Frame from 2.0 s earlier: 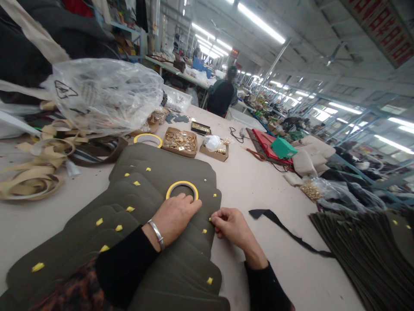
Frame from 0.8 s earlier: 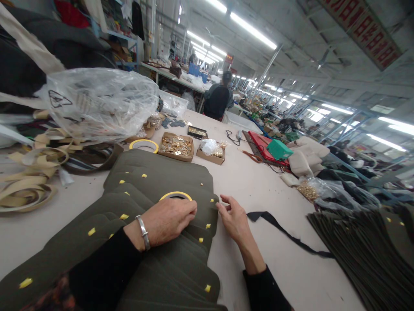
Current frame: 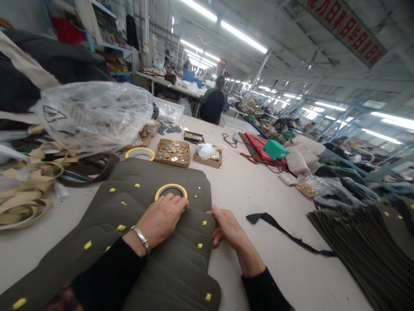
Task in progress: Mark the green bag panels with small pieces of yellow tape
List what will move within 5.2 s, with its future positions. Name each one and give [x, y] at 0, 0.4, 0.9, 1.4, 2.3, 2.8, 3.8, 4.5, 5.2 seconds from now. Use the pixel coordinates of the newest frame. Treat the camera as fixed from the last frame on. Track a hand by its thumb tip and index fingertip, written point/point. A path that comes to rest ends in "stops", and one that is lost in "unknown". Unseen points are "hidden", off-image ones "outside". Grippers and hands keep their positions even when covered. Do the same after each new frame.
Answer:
yellow tape roll: [171, 196] [172, 195] [168, 199] [158, 205] [178, 210] [173, 216] [168, 211] [170, 214] [174, 212]
left hand: [181, 209]/[184, 210] [185, 209]/[187, 208] [183, 215]/[184, 214] [168, 222]/[173, 221] [189, 222]/[198, 202] [187, 226]/[189, 227] [180, 227]/[184, 230] [183, 229]/[184, 234] [185, 220]/[192, 200]
right hand: [210, 207]/[205, 223] [197, 210]/[202, 212] [194, 214]/[199, 199] [200, 209]/[202, 199] [200, 225]/[193, 224] [197, 227]/[193, 229] [199, 221]/[196, 223] [199, 221]/[198, 229] [198, 218]/[191, 213]

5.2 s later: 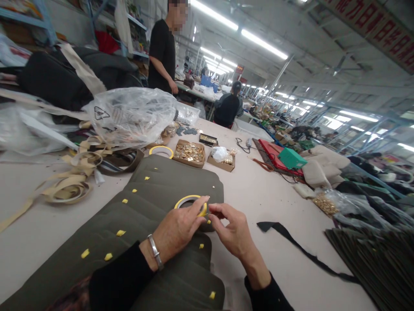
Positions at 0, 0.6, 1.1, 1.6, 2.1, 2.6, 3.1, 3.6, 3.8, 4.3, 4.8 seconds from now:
yellow tape roll: [191, 206] [185, 204] [188, 202] [187, 204] [187, 204] [188, 200] [189, 199] [191, 201] [190, 199] [189, 190] [191, 187]
left hand: [201, 216]/[208, 198] [199, 210]/[201, 216] [200, 212]/[202, 217] [197, 220]/[200, 223] [196, 218]/[200, 223] [196, 213]/[200, 216] [202, 208]/[208, 191] [201, 208]/[205, 210] [205, 206]/[205, 213] [201, 201]/[202, 204] [203, 197]/[202, 199]
right hand: [213, 215]/[207, 210] [209, 213]/[204, 216] [215, 198]/[214, 200] [210, 196]/[206, 200] [211, 201]/[209, 204] [210, 196]/[208, 200] [212, 207]/[205, 202] [212, 210]/[207, 213] [213, 206]/[210, 209] [221, 203]/[221, 206] [221, 204]/[221, 207]

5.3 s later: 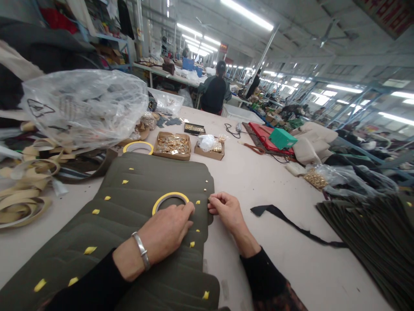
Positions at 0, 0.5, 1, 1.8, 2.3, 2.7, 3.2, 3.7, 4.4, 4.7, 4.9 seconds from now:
yellow tape roll: [171, 206] [164, 200] [168, 200] [170, 197] [177, 198] [178, 200] [175, 197] [176, 198] [173, 200] [171, 201] [169, 199]
left hand: [188, 222]/[191, 221] [184, 209]/[186, 209] [184, 212]/[187, 213] [183, 209]/[187, 212] [187, 211]/[195, 189] [189, 213]/[197, 200] [190, 209]/[192, 217] [186, 214]/[191, 217] [188, 212]/[189, 215] [190, 212]/[189, 215] [189, 208]/[190, 212]
right hand: [209, 197]/[210, 200] [209, 216]/[209, 218] [208, 216]/[205, 221] [205, 213]/[207, 223] [208, 208]/[202, 204] [201, 212]/[193, 216] [201, 205]/[200, 208] [205, 192]/[205, 195] [206, 195]/[202, 197] [208, 192]/[204, 199] [207, 202]/[203, 206]

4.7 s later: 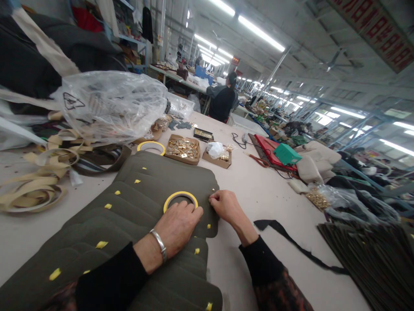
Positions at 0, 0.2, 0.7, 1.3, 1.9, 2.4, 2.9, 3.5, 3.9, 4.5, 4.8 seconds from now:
yellow tape roll: [180, 205] [180, 202] [188, 203] [185, 202] [186, 195] [187, 200] [188, 204] [188, 201] [193, 202] [203, 203] [199, 202]
left hand: [198, 218]/[196, 221] [199, 214]/[199, 218] [200, 214]/[208, 196] [197, 214]/[198, 220] [196, 210]/[199, 211] [198, 216]/[200, 218] [197, 221]/[202, 223] [196, 220]/[201, 223] unknown
right hand: [214, 200]/[211, 206] [213, 210]/[209, 214] [211, 214]/[205, 209] [210, 216]/[206, 219] [218, 207]/[218, 211] [217, 225]/[216, 227] [217, 228]/[213, 232] [217, 230]/[213, 234] unknown

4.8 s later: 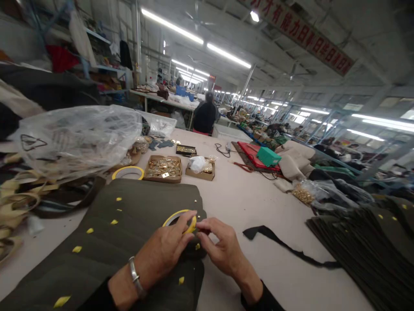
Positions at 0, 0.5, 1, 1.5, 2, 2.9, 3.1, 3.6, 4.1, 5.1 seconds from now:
yellow tape roll: [179, 223] [174, 223] [169, 217] [168, 219] [167, 219] [166, 218] [166, 220] [170, 217] [167, 220] [166, 217]
left hand: [190, 232]/[197, 213] [184, 232]/[189, 234] [182, 229]/[185, 233] [179, 231]/[185, 235] [178, 231]/[184, 235] [178, 223]/[184, 220] [180, 226]/[188, 210] [180, 230]/[186, 226] [181, 228]/[183, 234] [176, 230]/[181, 233]
right hand: [203, 233]/[196, 228] [198, 232]/[192, 237] [202, 214]/[202, 217] [200, 215]/[198, 218] [202, 219]/[196, 221] [201, 232]/[198, 234] [202, 223]/[197, 220] [192, 229]/[185, 233] [189, 228]/[188, 231] [199, 226]/[198, 221]

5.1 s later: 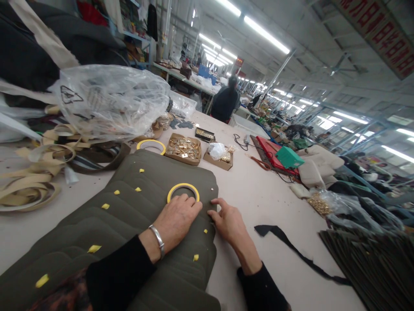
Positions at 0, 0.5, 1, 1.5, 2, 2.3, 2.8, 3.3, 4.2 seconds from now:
left hand: [192, 211]/[196, 214] [194, 211]/[196, 215] [198, 210]/[201, 211] [199, 212]/[208, 200] [202, 210]/[201, 215] [191, 210]/[195, 215] [190, 210]/[194, 213] [194, 208]/[194, 212] [197, 212]/[203, 211]
right hand: [212, 212]/[211, 207] [211, 216]/[206, 219] [212, 227]/[207, 231] [210, 214]/[204, 216] [215, 203]/[214, 207] [213, 203]/[212, 208] [220, 201]/[220, 197] [212, 204]/[210, 208] [207, 213]/[201, 215]

